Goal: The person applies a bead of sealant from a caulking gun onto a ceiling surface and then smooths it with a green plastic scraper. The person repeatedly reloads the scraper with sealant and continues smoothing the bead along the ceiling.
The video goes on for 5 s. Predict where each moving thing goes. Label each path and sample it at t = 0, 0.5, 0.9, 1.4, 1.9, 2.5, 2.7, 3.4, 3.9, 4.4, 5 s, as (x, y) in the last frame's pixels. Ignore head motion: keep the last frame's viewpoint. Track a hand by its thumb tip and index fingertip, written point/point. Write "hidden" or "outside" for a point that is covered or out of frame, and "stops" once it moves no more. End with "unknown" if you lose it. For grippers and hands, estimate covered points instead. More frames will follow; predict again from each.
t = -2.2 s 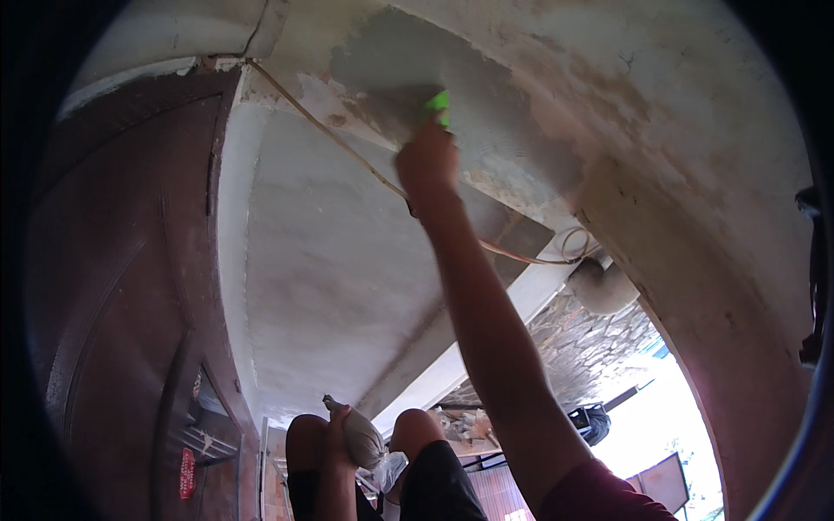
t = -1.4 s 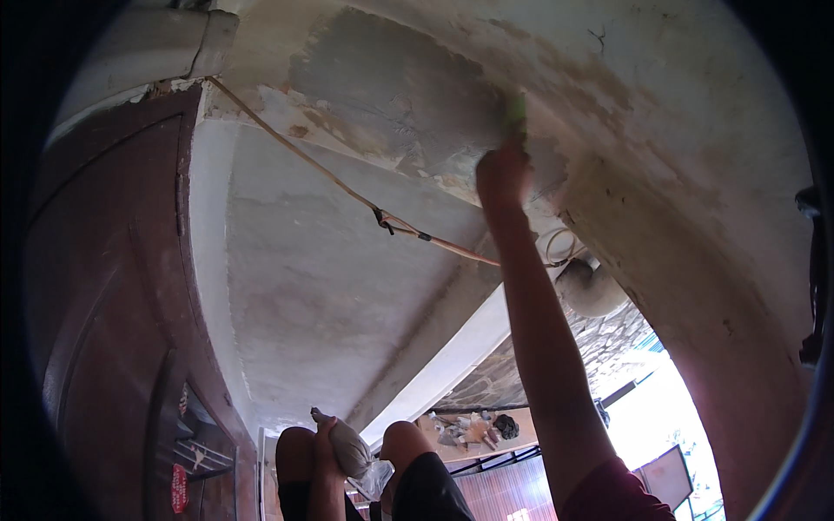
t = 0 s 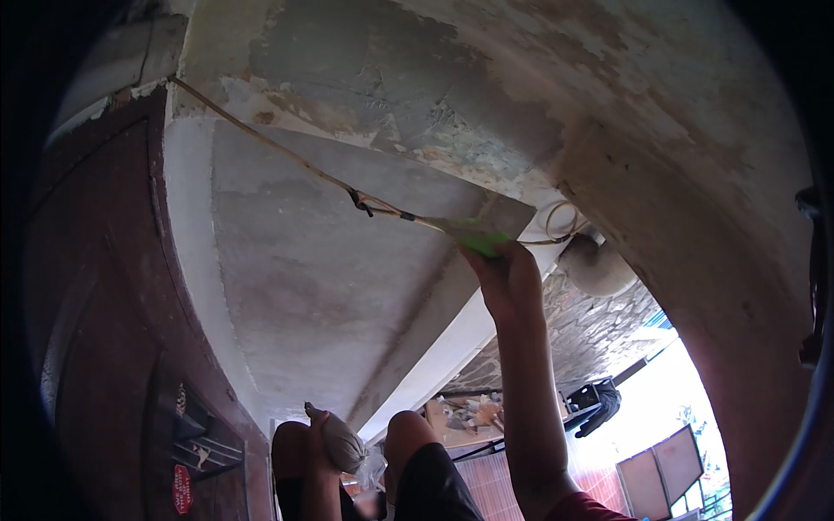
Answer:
green plastic scraper: (474, 237) (450, 177) (456, 175) (469, 187) (506, 212) (437, 196) (421, 180) (465, 200) (498, 234) (525, 227) (555, 146)
right hand: (501, 240)/(487, 229) (470, 172)/(472, 166) (475, 173)/(489, 168) (488, 186)/(489, 175) (523, 222)/(523, 204) (461, 204)/(449, 189) (444, 193)/(431, 181) (484, 213)/(474, 200) (518, 251)/(506, 236) (545, 229)/(540, 216) (554, 143)/(572, 124)

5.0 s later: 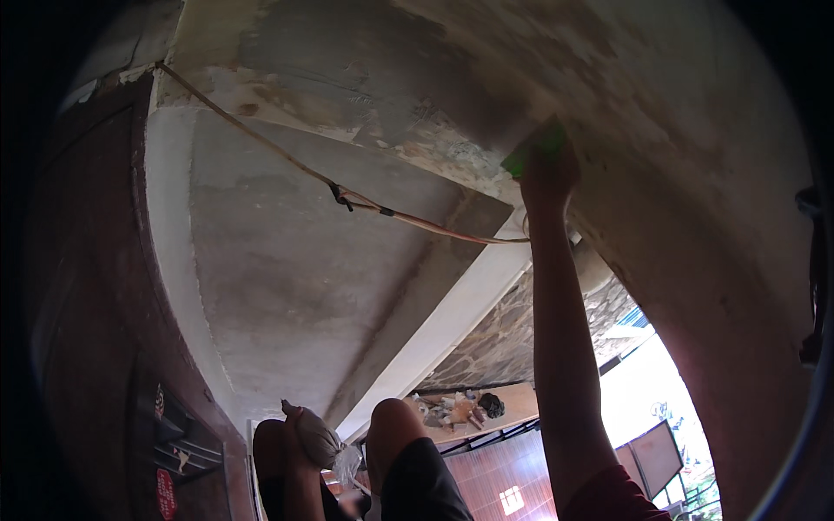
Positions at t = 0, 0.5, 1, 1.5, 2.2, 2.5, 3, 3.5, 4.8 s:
green plastic scraper: (536, 146) (465, 123) (485, 174) (531, 205) (457, 134) (514, 168) (452, 118) (431, 117) (358, 17)
right hand: (534, 143)/(553, 125) (431, 131)/(450, 100) (507, 193)/(510, 167) (544, 209)/(544, 191) (426, 145)/(450, 113) (521, 184)/(525, 146) (412, 128)/(442, 94) (438, 131)/(453, 88) (345, 48)/(331, 20)

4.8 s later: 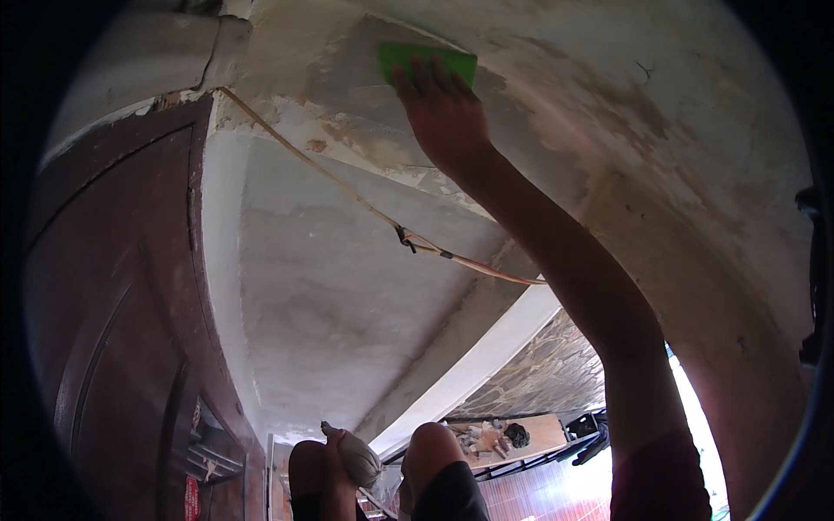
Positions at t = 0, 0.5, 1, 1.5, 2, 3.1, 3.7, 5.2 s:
green plastic scraper: (427, 66) (445, 151) (396, 62) (451, 151) (373, 70) (339, 61) (467, 159) (429, 290)
right hand: (415, 96)/(402, 67) (443, 190)/(428, 161) (394, 95)/(376, 70) (456, 192)/(438, 162) (375, 107)/(359, 80) (355, 102)/(332, 82) (484, 200)/(463, 176) (452, 316)/(444, 293)

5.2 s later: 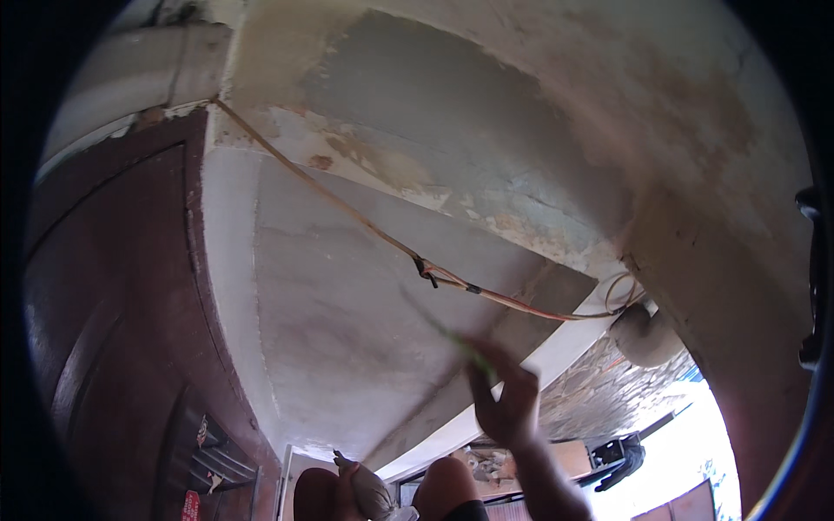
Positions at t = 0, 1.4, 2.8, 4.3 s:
green plastic scraper: (450, 335) (350, 72) (428, 94) (498, 161)
right hand: (475, 364)/(466, 340) (372, 102)/(332, 84) (454, 130)/(412, 109) (525, 193)/(485, 168)

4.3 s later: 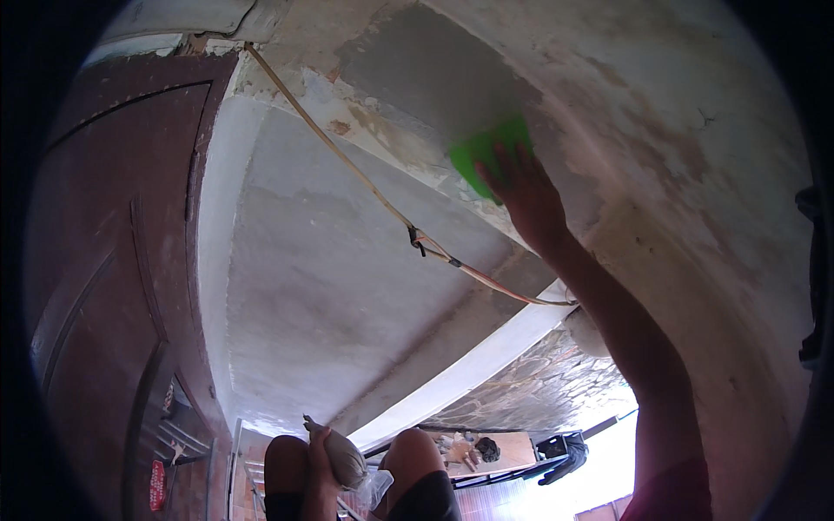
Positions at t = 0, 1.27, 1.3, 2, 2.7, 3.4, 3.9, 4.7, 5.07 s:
green plastic scraper: (493, 155) (513, 223) (508, 231) (564, 137) (558, 169) (507, 172) (576, 156) (530, 188) (511, 86)
right hand: (511, 186)/(480, 159) (518, 244)/(502, 210) (515, 260)/(502, 226) (557, 171)/(555, 131) (558, 208)/(559, 163) (493, 204)/(491, 164) (582, 189)/(576, 149) (539, 223)/(532, 186) (506, 114)/(501, 75)

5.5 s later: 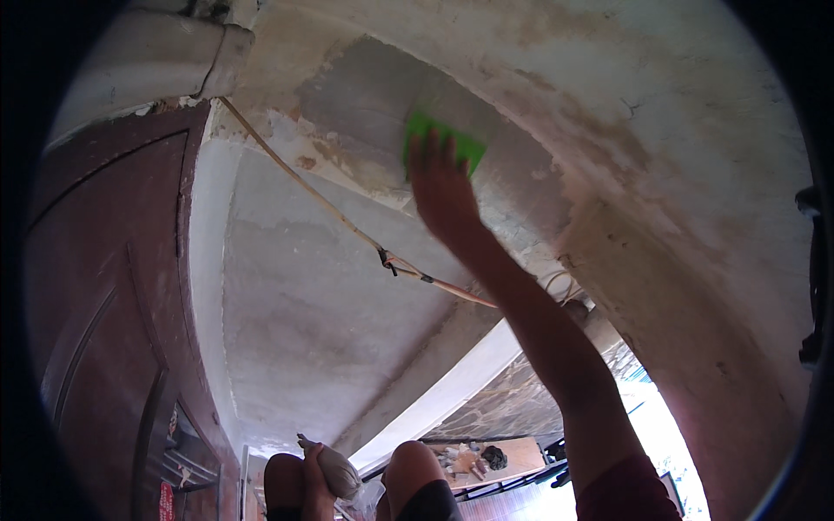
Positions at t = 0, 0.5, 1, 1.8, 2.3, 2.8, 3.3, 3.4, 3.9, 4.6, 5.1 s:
green plastic scraper: (442, 146) (447, 117) (395, 145) (327, 72) (418, 158) (429, 152) (364, 101) (391, 122) (479, 205) (416, 134) (468, 178)
plastic bag of gray sealant: (338, 472) (339, 471) (336, 471) (338, 471) (337, 470) (338, 470) (332, 467) (331, 468) (320, 468) (320, 468) (331, 468)
left hand: (315, 446)/(323, 449) (318, 445)/(322, 446) (316, 445)/(320, 447) (318, 445)/(323, 447) (316, 445)/(322, 445) (316, 443)/(323, 445) (310, 442)/(315, 444) (309, 442)/(315, 445) (296, 442)/(304, 445) (298, 442)/(304, 444) (308, 440)/(316, 442)
right hand: (428, 176)/(421, 135) (468, 150)/(454, 111) (373, 175)/(367, 141) (348, 95)/(313, 89) (444, 184)/(405, 175) (471, 178)/(427, 161) (390, 125)/(349, 110) (420, 151)/(379, 132) (508, 230)/(475, 212) (442, 164)/(408, 144) (501, 206)/(472, 178)

